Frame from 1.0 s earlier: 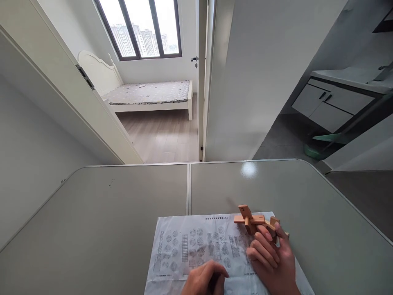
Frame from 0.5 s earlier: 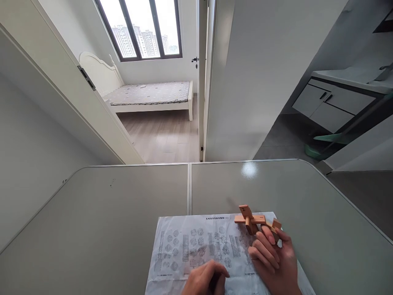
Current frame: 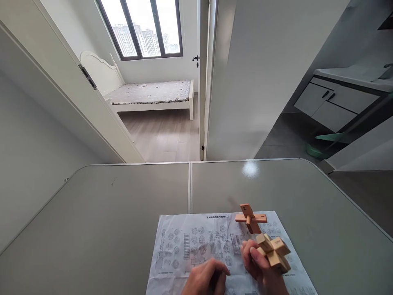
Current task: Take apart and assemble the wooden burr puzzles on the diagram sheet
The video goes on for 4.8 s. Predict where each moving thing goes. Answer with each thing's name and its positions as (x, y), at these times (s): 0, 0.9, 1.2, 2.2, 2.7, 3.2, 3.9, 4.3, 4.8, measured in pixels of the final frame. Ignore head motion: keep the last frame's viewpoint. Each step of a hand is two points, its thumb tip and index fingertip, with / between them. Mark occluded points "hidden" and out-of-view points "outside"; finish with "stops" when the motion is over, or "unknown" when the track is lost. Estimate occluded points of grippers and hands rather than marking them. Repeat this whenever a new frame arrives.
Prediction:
pale notched wooden block: (273, 253) (230, 282) (219, 265) (219, 282) (220, 294) (216, 285) (215, 286) (213, 288) (212, 280)
pale notched wooden block: (274, 252) (235, 285) (222, 262) (222, 278) outside (222, 282) (221, 286) (220, 290) (218, 277)
pale notched wooden block with marked end: (273, 252) (225, 280) (213, 258) (210, 283) outside (206, 280) (206, 283) (204, 285) (203, 274)
left hand: (221, 274)/(226, 280) outside/(226, 264) (217, 289)/(213, 244) outside/(210, 257) outside/(229, 272) outside/(216, 258) outside/(219, 265) outside/(220, 274) outside/(212, 258)
right hand: (248, 249)/(249, 270) (221, 286)/(238, 293) (220, 277)/(223, 285) unknown

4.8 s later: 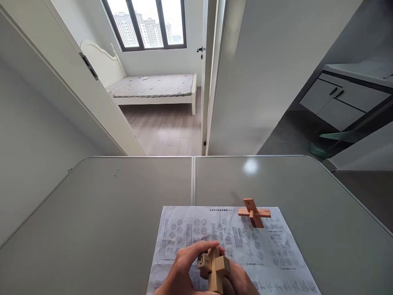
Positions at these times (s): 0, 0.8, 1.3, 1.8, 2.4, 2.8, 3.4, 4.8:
pale notched wooden block: (214, 269) (216, 268) (216, 273) (213, 281) (213, 273) (210, 276) (212, 271) (176, 219)
pale notched wooden block: (220, 265) (220, 260) (221, 272) (221, 286) (220, 275) (215, 277) (216, 268) (222, 249)
pale notched wooden block with marked end: (206, 263) (208, 259) (209, 269) (206, 287) (205, 271) (202, 278) (203, 268) (214, 250)
left hand: outside/(215, 248) (223, 293)/(220, 251) outside/(221, 247) outside/(227, 273) outside/(201, 270) outside/(195, 285) outside/(199, 264) (182, 224)/(171, 203)
right hand: (215, 274)/(203, 279) (219, 275)/(205, 274) (210, 280)/(205, 282) (206, 282)/(207, 285) (216, 278)/(213, 278) (213, 283)/(213, 288) (213, 280)/(213, 284) (219, 261)/(218, 271)

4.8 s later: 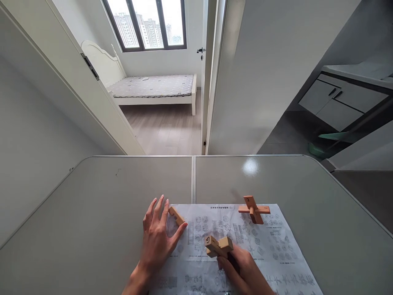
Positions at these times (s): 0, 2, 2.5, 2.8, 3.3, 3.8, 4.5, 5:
pale notched wooden block: (222, 245) hidden hidden hidden (165, 226) (167, 226) stops
pale notched wooden block with marked end: (215, 247) hidden hidden hidden (199, 218) (183, 213) stops

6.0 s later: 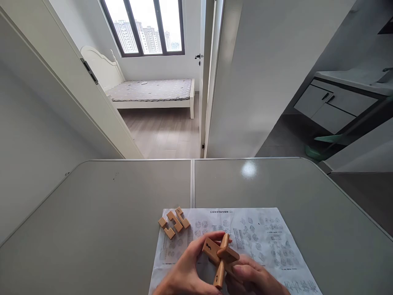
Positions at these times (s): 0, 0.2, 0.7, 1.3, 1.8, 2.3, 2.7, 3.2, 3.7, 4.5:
flat orange wooden slat with side notch: (221, 261) (220, 259) (220, 259) (219, 250) (211, 252) (202, 223) (186, 218) (192, 225) stops
flat orange wooden slat with side notch: (219, 255) (217, 253) (215, 250) (220, 240) (225, 233) (234, 221) (234, 222) (225, 237) (218, 268) (218, 264)
flat orange wooden slat with oval slot: (227, 255) (226, 252) (226, 251) (229, 246) (228, 242) (236, 227) (236, 228) (230, 250) (231, 282) (233, 275)
left hand: outside/(223, 235) outside/(221, 235) outside/(220, 237) (218, 279)/(216, 249) (212, 264)/(205, 255) (203, 230)/(202, 206) (202, 239)/(194, 215) (213, 274)/(211, 248) outside/(233, 259) (208, 251)/(225, 247)
right hand: (236, 267)/(235, 287) (234, 262)/(240, 288) (231, 258)/(237, 289) (231, 257)/(227, 281) (233, 248)/(224, 261) (238, 235)/(238, 257) (237, 235)/(236, 256) (237, 258)/(231, 276) (242, 292)/outside (238, 272)/(213, 257)

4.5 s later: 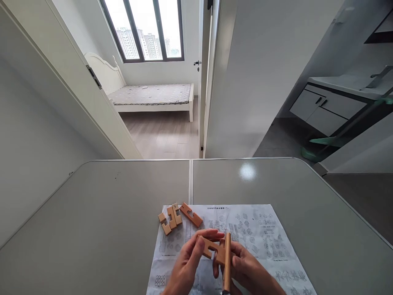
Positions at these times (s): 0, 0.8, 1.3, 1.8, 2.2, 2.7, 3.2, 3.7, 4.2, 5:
flat orange wooden slat with side notch: (212, 250) (213, 258) (214, 263) (205, 254) (199, 249) (195, 222) (196, 219) stops
flat orange wooden slat with oval slot: (227, 262) (230, 262) (236, 261) (254, 245) (212, 217) (199, 212) stops
left hand: (203, 237)/(219, 237) (202, 246)/(208, 256) (206, 252)/(209, 266) unknown
right hand: (231, 258)/(209, 247) (233, 260)/(222, 248) (239, 257)/(230, 257) (249, 235)/(241, 246) (206, 211)/(211, 219) (199, 209)/(203, 213) (211, 215)/(208, 218) (227, 227)/(225, 230) stops

